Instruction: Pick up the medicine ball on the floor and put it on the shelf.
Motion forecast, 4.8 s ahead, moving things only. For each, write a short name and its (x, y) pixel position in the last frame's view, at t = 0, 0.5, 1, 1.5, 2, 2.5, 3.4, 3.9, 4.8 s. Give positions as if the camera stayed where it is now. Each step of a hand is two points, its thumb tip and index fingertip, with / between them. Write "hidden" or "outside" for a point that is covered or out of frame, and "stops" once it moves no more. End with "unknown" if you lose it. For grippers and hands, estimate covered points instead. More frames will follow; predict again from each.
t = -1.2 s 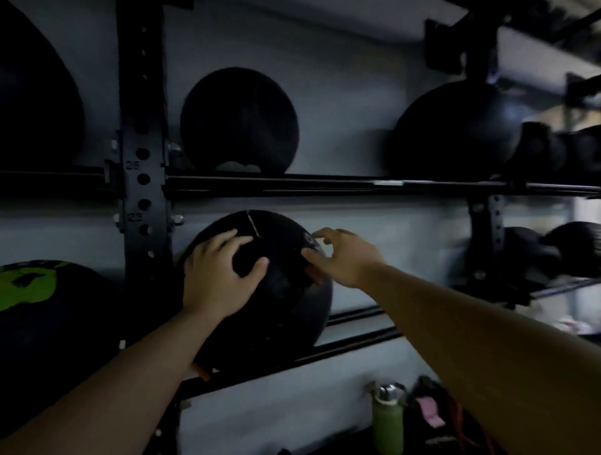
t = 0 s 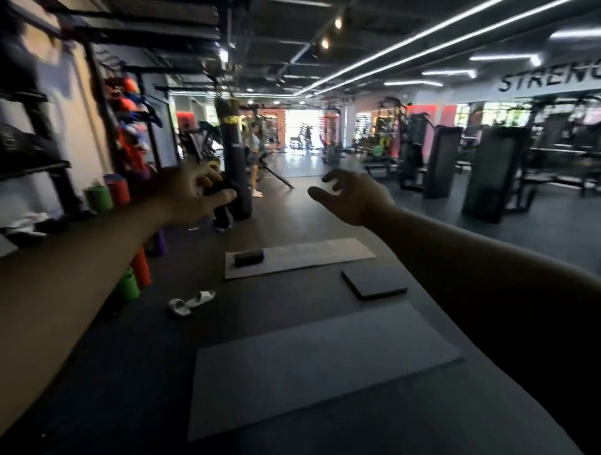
small black medicine ball: hidden outside outside outside outside outside (337, 355) (115, 223) outside
left hand: (245, 199)/(231, 192) (413, 268)/(389, 251) (445, 322)/(425, 313) (444, 389)/(424, 378) outside outside (322, 330)/(312, 337) (90, 185)/(50, 195) outside
right hand: (315, 190)/(329, 184) (454, 267)/(463, 263) (460, 332)/(476, 333) (455, 406)/(465, 405) outside outside (340, 333)/(345, 315) (131, 200)/(148, 176) outside

